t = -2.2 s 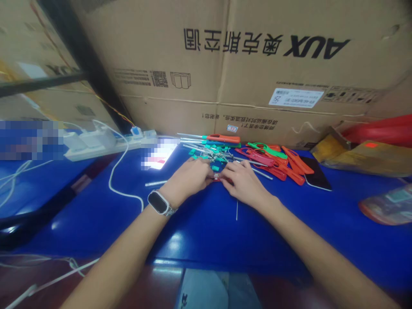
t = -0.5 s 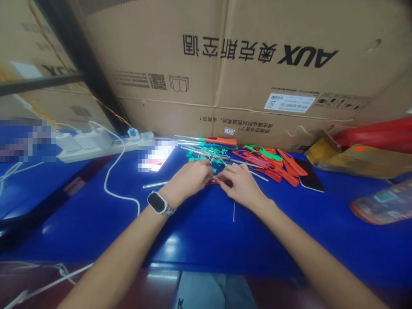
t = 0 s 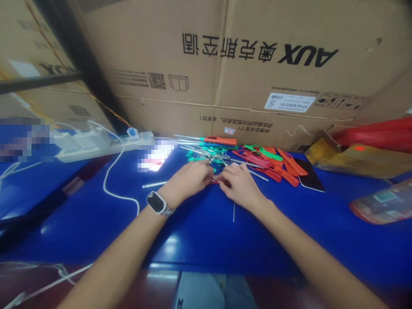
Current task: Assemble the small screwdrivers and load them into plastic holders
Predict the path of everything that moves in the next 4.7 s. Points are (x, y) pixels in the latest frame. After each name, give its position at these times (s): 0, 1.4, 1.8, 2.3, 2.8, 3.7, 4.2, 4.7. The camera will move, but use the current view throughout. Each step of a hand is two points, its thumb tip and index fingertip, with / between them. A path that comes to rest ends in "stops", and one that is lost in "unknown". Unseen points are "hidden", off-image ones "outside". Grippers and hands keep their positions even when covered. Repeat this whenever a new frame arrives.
red plastic handle shell with wires: (216, 179) (217, 179) (213, 179) (206, 179) (202, 178) (217, 179) stops
silver metal tube: (156, 185) (156, 185) (171, 180) (187, 175) (186, 176) (196, 176) (157, 177) (163, 173)
left hand: (209, 177)/(211, 180) (210, 183)/(211, 184) (194, 174)/(198, 172) (180, 176)/(188, 176) (185, 180)/(191, 175) (193, 176)/(196, 176) (202, 175)/(206, 178) (202, 176)/(204, 182)
right hand: (219, 180)/(219, 183) (219, 185)/(215, 185) (219, 184)/(217, 187) (205, 178)/(203, 176) (197, 176)/(195, 176) (219, 180)/(214, 178) (220, 180)/(210, 178) (212, 177)/(212, 180)

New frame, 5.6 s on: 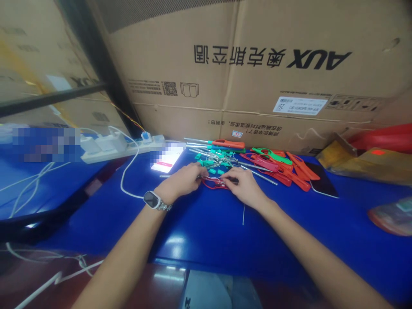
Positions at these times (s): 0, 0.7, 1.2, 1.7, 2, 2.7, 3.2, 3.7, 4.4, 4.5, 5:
small green plastic piece: hidden hidden hidden hidden hidden (218, 162) (220, 170) (212, 181) (218, 179) stops
left hand: (199, 179)/(207, 180) (193, 176)/(201, 177) (201, 168)/(208, 170) (196, 168)/(198, 171) (198, 169)/(200, 173) (215, 165)/(220, 158) (219, 174)/(224, 169) (215, 178)/(213, 180) (216, 179)/(220, 179) (216, 180)/(221, 178) (212, 177)/(215, 177)
right hand: (224, 179)/(219, 180) (224, 180)/(219, 182) (226, 181)/(222, 181) (228, 173)/(227, 178) (214, 163)/(212, 163) (221, 162)/(220, 170) (225, 170)/(223, 175) (223, 188)/(221, 185) (223, 181)/(222, 187) (224, 180)/(223, 188) (221, 183)/(219, 185)

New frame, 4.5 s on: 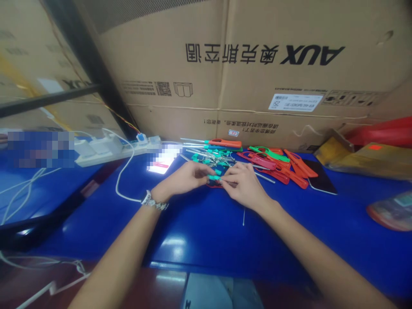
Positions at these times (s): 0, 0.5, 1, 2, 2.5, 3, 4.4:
red plastic handle shell with wires: (221, 185) (223, 184) (223, 184) (223, 184) (222, 184) (218, 184) (212, 184)
left hand: (212, 180)/(217, 178) (208, 177)/(212, 177) (204, 176)/(209, 178) (207, 178)/(213, 182) (206, 179)/(213, 180) (206, 179)/(213, 181) (202, 185)/(208, 189)
right hand: (220, 180)/(220, 187) (217, 183)/(215, 185) (220, 187)/(218, 180) (219, 189)/(218, 183) (218, 189)/(217, 184) (213, 183)/(215, 182) (213, 183)/(213, 186)

